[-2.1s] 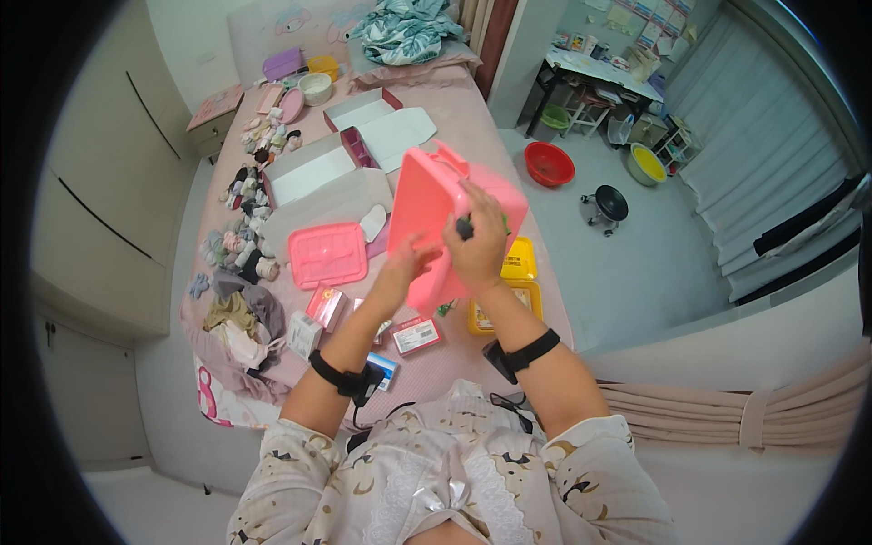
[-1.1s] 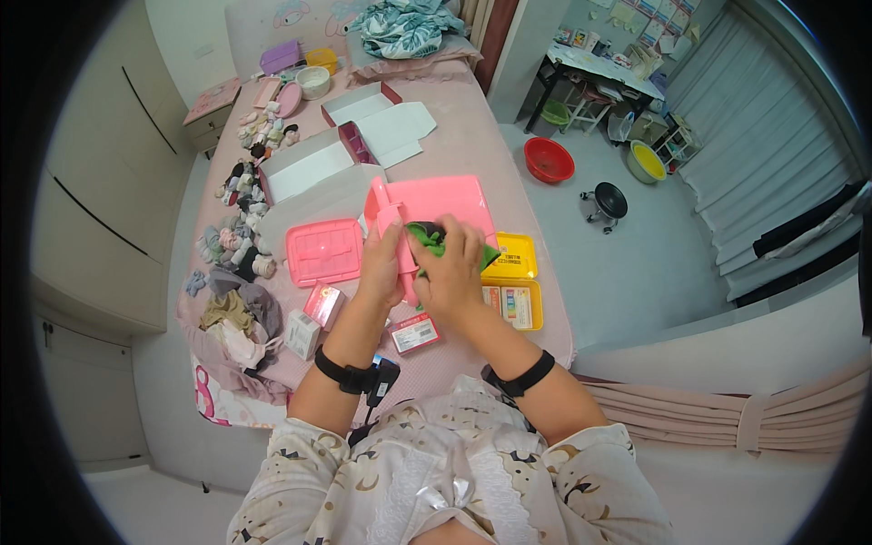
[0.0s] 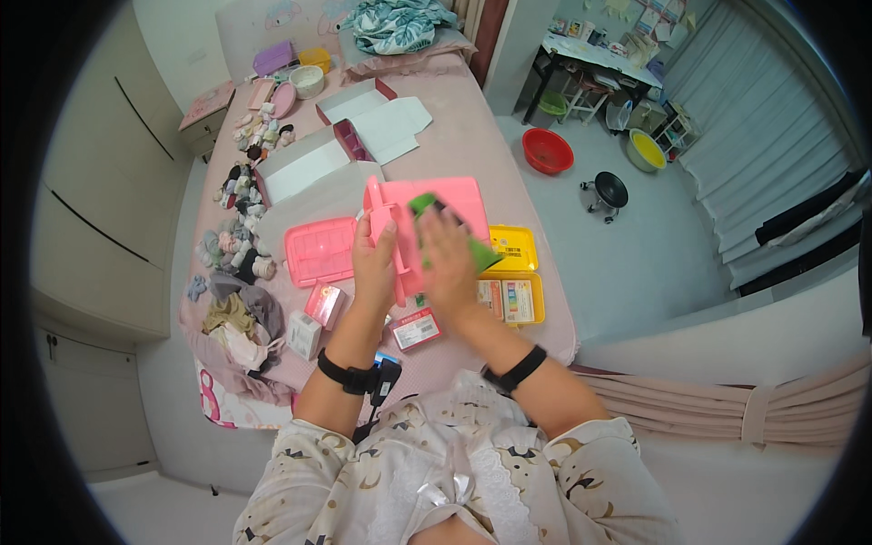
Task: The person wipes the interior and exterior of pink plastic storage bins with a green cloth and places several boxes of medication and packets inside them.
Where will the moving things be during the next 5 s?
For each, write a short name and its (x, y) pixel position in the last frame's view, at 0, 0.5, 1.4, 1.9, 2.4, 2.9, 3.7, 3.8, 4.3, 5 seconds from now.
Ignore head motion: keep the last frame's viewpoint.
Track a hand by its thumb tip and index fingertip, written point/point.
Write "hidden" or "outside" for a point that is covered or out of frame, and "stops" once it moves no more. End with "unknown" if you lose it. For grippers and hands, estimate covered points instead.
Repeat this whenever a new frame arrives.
pink plastic storage bin: (428, 229) (429, 234) (432, 209) (452, 230) (435, 220) (465, 226) (571, 279) (576, 272) (572, 249) (529, 243)
green cleaning cloth: (454, 232) (495, 186) (533, 244) (514, 231) (516, 206) (468, 246) (541, 297) (548, 307) (565, 299) (522, 279)
left hand: (391, 226)/(385, 208) (370, 220)/(377, 205) (350, 201)/(364, 190) (424, 230)/(420, 212) (396, 223)/(394, 207) (398, 214)/(422, 210) (517, 257)/(534, 264) (522, 248)/(538, 260) (522, 256)/(535, 258) (490, 265)/(490, 260)
right hand: (431, 251)/(432, 212) (502, 206)/(499, 181) (526, 265)/(521, 251) (480, 220)/(485, 187) (510, 208)/(512, 181) (449, 258)/(440, 227) (526, 301)/(526, 279) (521, 311)/(523, 290) (536, 322)/(547, 281) (510, 297)/(519, 259)

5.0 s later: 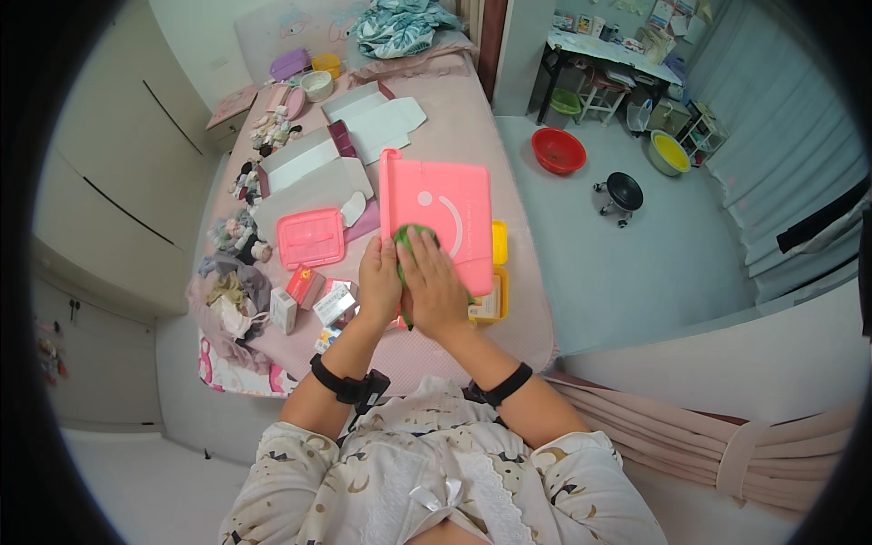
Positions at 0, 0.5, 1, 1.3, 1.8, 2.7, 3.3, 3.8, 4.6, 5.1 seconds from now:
pink plastic storage bin: (439, 222) (426, 218) (407, 213) (402, 213) (402, 215) (399, 223) (405, 228) (370, 211) (377, 239) (385, 202)
green cleaning cloth: (417, 256) (406, 252) (412, 243) (451, 203) (483, 239) (451, 188) (444, 203) (427, 195) (418, 231) (498, 209)
left hand: (391, 242)/(399, 239) (373, 235)/(386, 231) (364, 226)/(378, 227) (356, 221)/(371, 222) (335, 222)/(349, 218) (366, 238)/(365, 224) (379, 251)/(374, 237) (363, 269)/(368, 252) (372, 253)/(378, 238) (351, 247)/(355, 216)
right hand: (406, 274)/(409, 235) (395, 266)/(402, 226) (407, 265)/(409, 228) (443, 222)/(458, 192) (503, 207)/(488, 205) (456, 155)/(475, 151) (399, 214)/(422, 166) (373, 203)/(389, 176) (410, 185)/(452, 154) (509, 179)/(529, 170)

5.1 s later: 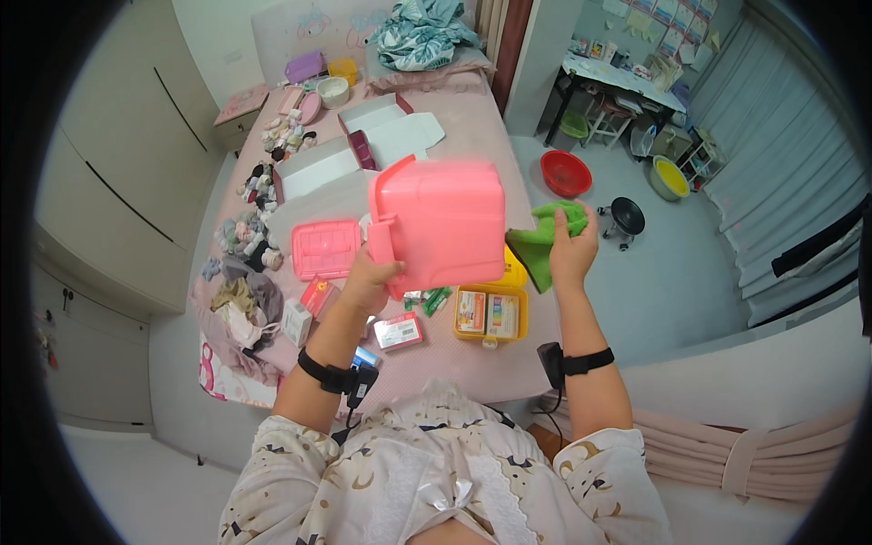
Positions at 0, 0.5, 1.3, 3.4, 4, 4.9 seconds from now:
pink plastic storage bin: (439, 225) (445, 214) (443, 287) (436, 361) (441, 365) (454, 363)
green cleaning cloth: (544, 240) (492, 244) (529, 261) (417, 363) (470, 370) (429, 396)
left hand: (403, 267)/(405, 236) (451, 281)/(457, 247) (382, 260)/(370, 224) (395, 357)/(388, 337) (403, 362)/(393, 346) (409, 357)/(401, 348)
right hand: (557, 213)/(573, 205) (483, 240)/(509, 228) (523, 271)/(525, 251) (421, 367)/(425, 348) (459, 383)/(462, 380) (434, 405)/(428, 399)

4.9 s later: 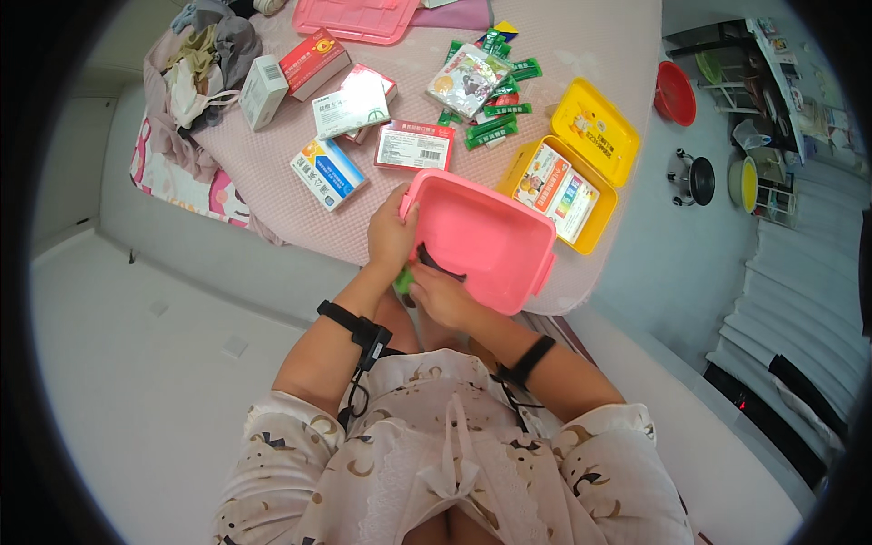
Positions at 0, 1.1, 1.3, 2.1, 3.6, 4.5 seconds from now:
green cleaning cloth: (420, 271) (477, 178) (440, 165) (399, 257) (554, 270) (570, 283)
left hand: (417, 202)/(410, 183) (415, 185)/(417, 175) (409, 182)/(413, 177) (406, 183)/(424, 188) (422, 202)/(419, 182) (423, 193)/(429, 187)
right hand: (421, 289)/(415, 273) (481, 186)/(483, 180) (456, 178)/(452, 167) (409, 272)/(399, 260) (554, 277)/(559, 265) (566, 285)/(573, 274)

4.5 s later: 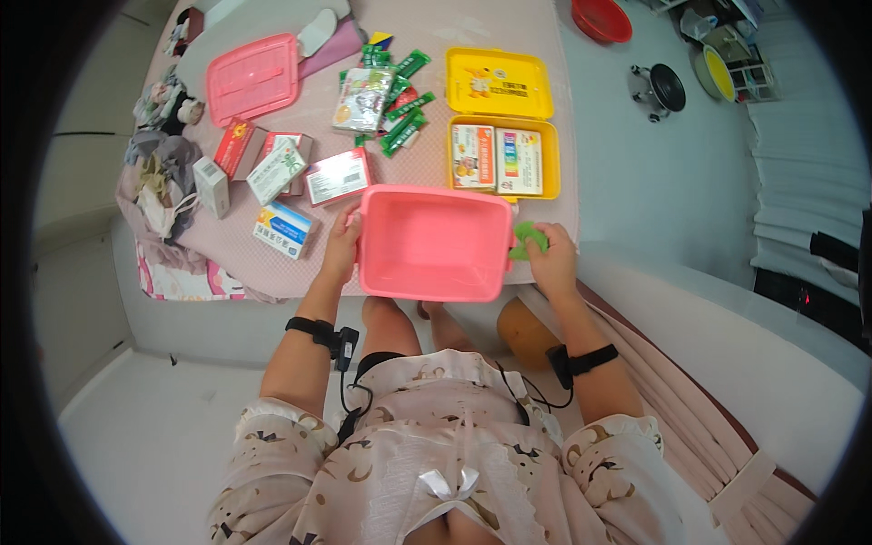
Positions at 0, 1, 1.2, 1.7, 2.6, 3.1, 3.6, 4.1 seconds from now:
pink plastic storage bin: (435, 244) (380, 235) stops
green cleaning cloth: (527, 240) (371, 229) (389, 201) (392, 149) (352, 130) (244, 90) (202, 84) outside
pink plastic bin lid: (253, 79) (253, 79) (253, 79) (253, 79) (242, 80) (234, 60) (209, 29) (239, 16)
left hand: (356, 215)/(363, 207) (350, 188)/(360, 185) (325, 172)/(328, 164) (288, 106)/(287, 109) (261, 103)/(264, 100) (221, 118)/(236, 94) (167, 80)/(206, 53) (182, 58)/(212, 34)
right hand: (524, 243)/(527, 229) (382, 235)/(377, 220) (395, 203)/(392, 186) (402, 138)/(407, 130) (362, 125)/(368, 115) (258, 106)/(261, 75) (219, 101)/(206, 72) outside

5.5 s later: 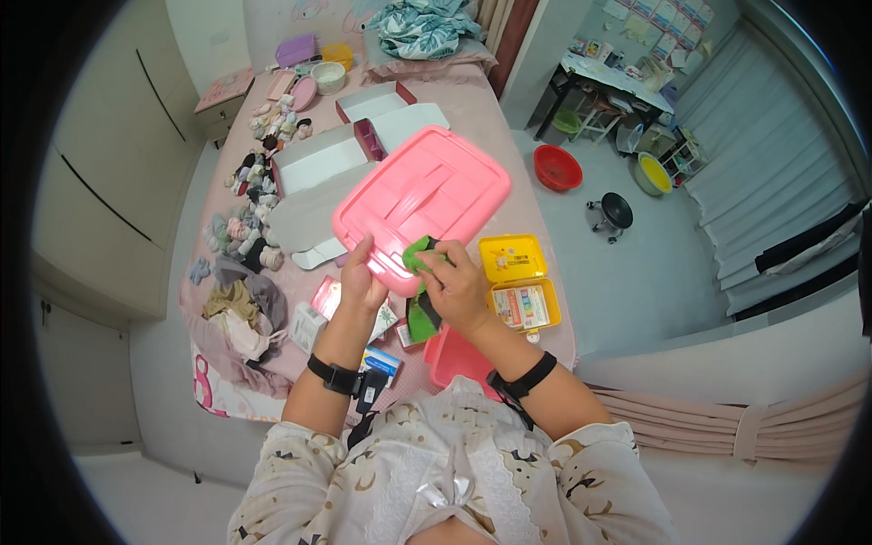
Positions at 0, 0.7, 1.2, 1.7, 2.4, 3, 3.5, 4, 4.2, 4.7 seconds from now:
green cleaning cloth: (421, 279) (464, 235) (414, 260) (425, 270) (416, 271) (438, 290) (425, 267) (434, 278) (455, 283) (443, 290)
pink plastic bin lid: (422, 207) (419, 224) (427, 214) (423, 202) (451, 208) (427, 206) (437, 206) (451, 210) (453, 228) (450, 222)
left hand: (369, 233)/(382, 220) (369, 248)/(385, 236) (385, 234)/(397, 225) (388, 227)/(399, 219) (406, 239)/(415, 231) (395, 226)/(413, 217) (400, 226)/(416, 224) (403, 234)/(427, 227) (391, 227)/(416, 218) (398, 236)/(426, 227)
right hand: (432, 262)/(428, 249) (471, 241)/(471, 228) (419, 273)/(425, 259) (426, 282)/(428, 264) (417, 279)/(420, 262) (438, 298)/(435, 282) (421, 265)/(425, 248) (434, 271)/(437, 254) (453, 288)/(455, 269) (437, 280)/(440, 267)

